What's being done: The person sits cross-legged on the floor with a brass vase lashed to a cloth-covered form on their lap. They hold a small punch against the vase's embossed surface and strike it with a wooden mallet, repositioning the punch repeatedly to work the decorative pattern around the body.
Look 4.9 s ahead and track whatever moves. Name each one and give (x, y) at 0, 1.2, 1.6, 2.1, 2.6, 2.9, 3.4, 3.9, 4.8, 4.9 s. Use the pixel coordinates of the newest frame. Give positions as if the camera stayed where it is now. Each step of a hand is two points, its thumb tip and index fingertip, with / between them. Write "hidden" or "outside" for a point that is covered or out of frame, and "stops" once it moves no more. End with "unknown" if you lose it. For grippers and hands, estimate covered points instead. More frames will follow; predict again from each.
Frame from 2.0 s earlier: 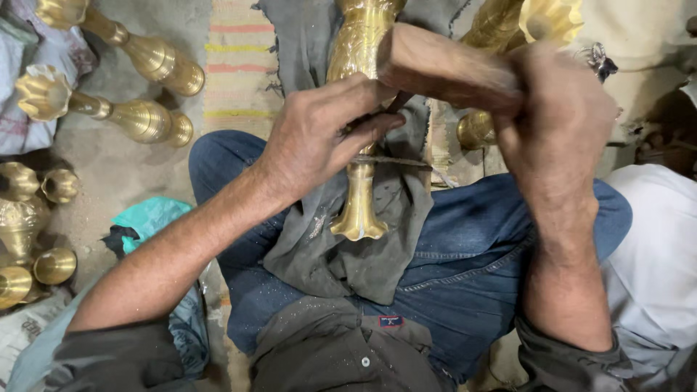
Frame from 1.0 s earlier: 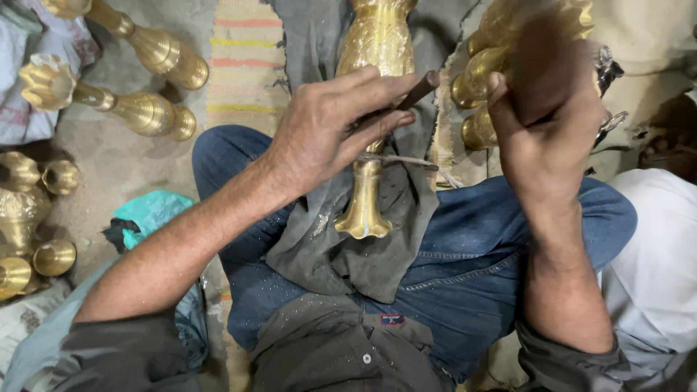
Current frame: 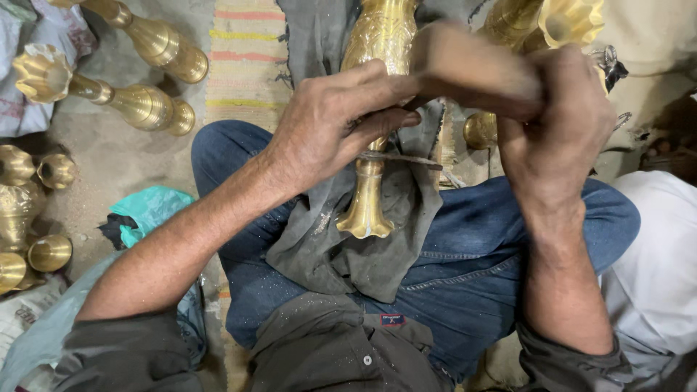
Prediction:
wooden mallet: (490, 76) (499, 52) (477, 45) (491, 21) (483, 62) (499, 44) (534, 41) (466, 57) (507, 46) (456, 61)
small metal punch: (414, 103) (384, 75) (388, 78) (393, 76) (388, 85) (389, 79) (381, 78) (378, 85) (377, 82) (372, 84)
left hand: (410, 124)/(426, 81) (390, 107)/(398, 71) (387, 110)/(393, 67) (389, 110)/(395, 71) (386, 110)/(389, 70) (383, 109)/(389, 70) (379, 107)/(385, 62) (377, 109)/(380, 65) (369, 112)/(381, 68) (366, 111)/(371, 78)
right hand: (505, 90)/(529, 77) (487, 72)/(525, 66) (517, 82)/(534, 55) (523, 84)/(532, 71) (512, 85)/(544, 63) (522, 84)/(540, 70) (496, 84)/(529, 56) (506, 89)/(531, 66) (486, 77)/(516, 72) (492, 84)/(519, 78)

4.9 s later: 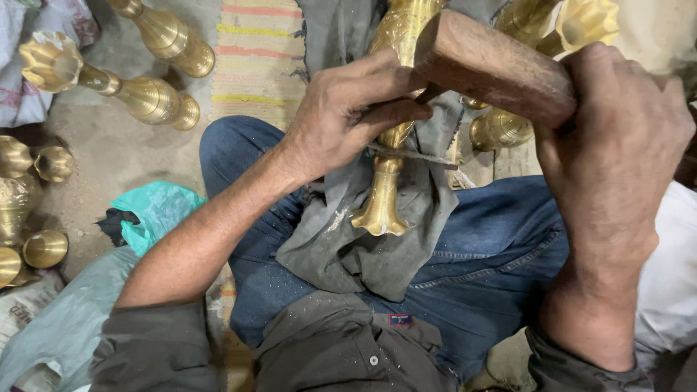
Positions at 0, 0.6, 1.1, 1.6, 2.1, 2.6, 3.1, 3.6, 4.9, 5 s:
wooden mallet: (510, 74) (520, 54) (512, 66) (521, 64) (519, 60) (598, 47) (640, 63) (614, 55) (544, 62) (542, 58)
left hand: (416, 120)/(427, 89) (414, 110)/(423, 64) (420, 108)/(426, 71) (419, 108)/(428, 62) (416, 111)/(431, 63) (413, 111)/(428, 65) (407, 111)/(425, 65) (404, 112)/(419, 67) (413, 126)/(421, 83) (412, 125)/(419, 87)
right hand: (543, 98)/(577, 94) (559, 103)/(580, 80) (547, 93)/(580, 79) (562, 90)/(590, 74) (559, 91)/(582, 74) (581, 83)/(618, 59) (568, 95)/(587, 80) (554, 99)/(585, 80) (536, 91)/(565, 66) (534, 100)/(554, 77)

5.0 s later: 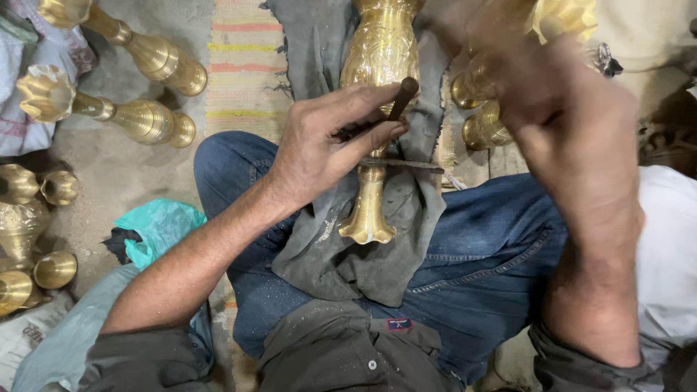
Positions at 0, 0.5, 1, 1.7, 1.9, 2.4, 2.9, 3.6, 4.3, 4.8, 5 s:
wooden mallet: (517, 60) (475, 82) (485, 78) (519, 66) (498, 71) (549, 71) (467, 84) (427, 17) (490, 70) (489, 90) (537, 83)
small metal punch: (400, 103) (395, 109) (396, 107) (400, 104) (400, 105) (399, 106) (394, 114) (300, 79) (423, 107) (423, 115) (426, 112)
engraved brass vase: (378, 93) (378, 93) (378, 93) (378, 93) (378, 93) (378, 93) (378, 93) (366, 98) (382, 113) stops
left hand: (391, 135)/(395, 96) (390, 132)/(391, 94) (392, 135)/(399, 90) (390, 133)/(399, 95) (390, 134)/(399, 98) (392, 135)/(402, 92) (389, 135)/(398, 107) (317, 105)/(311, 62) (413, 142)/(415, 107) (420, 141)/(424, 105) (416, 143)/(422, 107)
right hand: (512, 103)/(531, 78) (503, 109)/(531, 88) (512, 100)/(539, 83) (511, 114)/(537, 83) (511, 104)/(535, 83) (503, 100)/(535, 79) (502, 104)/(528, 82) (388, 101)/outside (500, 109)/(524, 64) (518, 106)/(538, 93) (515, 120)/(533, 96)

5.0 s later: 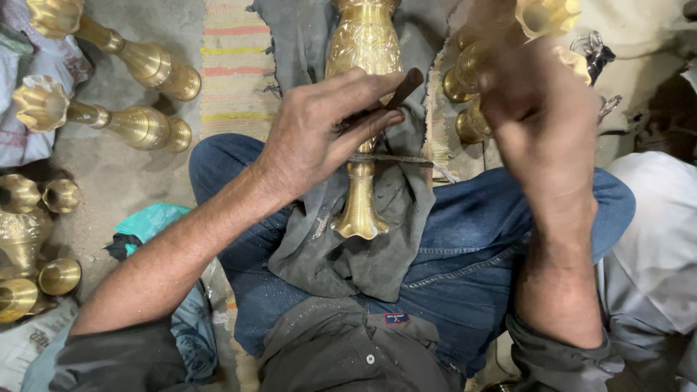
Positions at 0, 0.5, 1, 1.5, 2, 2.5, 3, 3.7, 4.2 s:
wooden mallet: (512, 60) (461, 72) (491, 63) (538, 60) (457, 76) (478, 75) (535, 53) (562, 65) (528, 72)
small metal punch: (401, 94) (396, 101) (402, 98) (402, 102) (393, 110) (394, 107) (396, 109) (386, 102) (385, 106)
left hand: (393, 125)/(396, 89) (398, 122)/(400, 86) (393, 125)/(401, 88) (393, 127)/(404, 86) (389, 129)/(400, 95) (385, 132)/(396, 95) stops
right hand: (492, 99)/(508, 73) (490, 91)/(510, 74) (499, 99)/(518, 47) (485, 93)/(512, 77) (487, 97)/(505, 85) (487, 95)/(526, 46) (471, 90)/(495, 84) (478, 85)/(506, 85) (498, 111)/(526, 77)

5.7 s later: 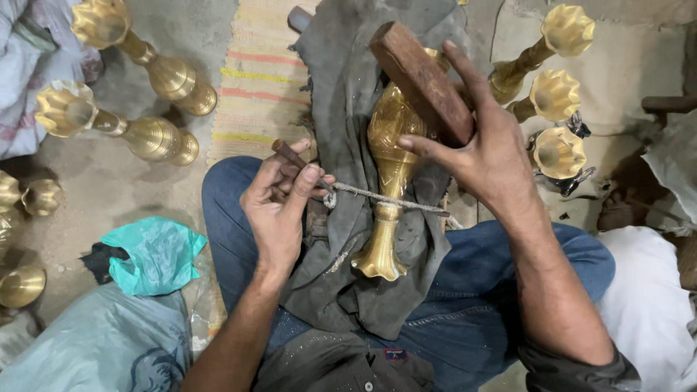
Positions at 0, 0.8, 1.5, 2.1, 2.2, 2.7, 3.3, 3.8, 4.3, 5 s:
wooden mallet: (427, 87) (488, 96) (510, 160) (579, 152) (591, 148) (505, 181) (514, 170) (520, 155) (512, 146) (500, 157)
small metal punch: (302, 164) (401, 174) (417, 186) (417, 178) (414, 178) hidden hidden (435, 175) (436, 173) (434, 181)
engraved brass vase: (397, 147) (415, 153) stops
left hand: (314, 170)/(305, 144) (425, 186)/(421, 151) (426, 189)/(421, 177) (430, 187)/(427, 163) (427, 190)/(423, 165) (414, 195)/(410, 183) (435, 191)/(431, 177) (436, 192)/(438, 169) stops
right hand: (396, 152)/(451, 36) (477, 150)/(508, 110) (571, 172)/(579, 157) (549, 176)/(583, 145) (553, 171)/(575, 144) (575, 183)/(579, 175) (568, 171)/(580, 158) (550, 177)/(569, 162) (544, 171)/(573, 149) (546, 168)/(564, 156)

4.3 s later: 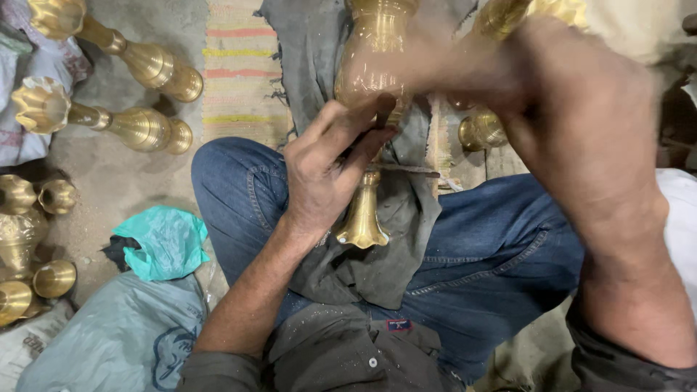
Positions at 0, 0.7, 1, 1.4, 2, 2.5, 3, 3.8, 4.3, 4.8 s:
wooden mallet: (463, 65) (454, 83) (473, 53) (459, 59) (451, 77) (479, 55) (442, 82) (502, 55) (438, 85) (447, 83)
right hand: (506, 92)/(531, 54) (510, 89)/(524, 67) (496, 82)/(512, 57) (504, 91)/(519, 68) (498, 95)/(517, 78) (468, 96)/(498, 66) (482, 108)/(505, 82) (467, 98)/(495, 64) (474, 107)/(497, 85) (471, 97)/(492, 76)

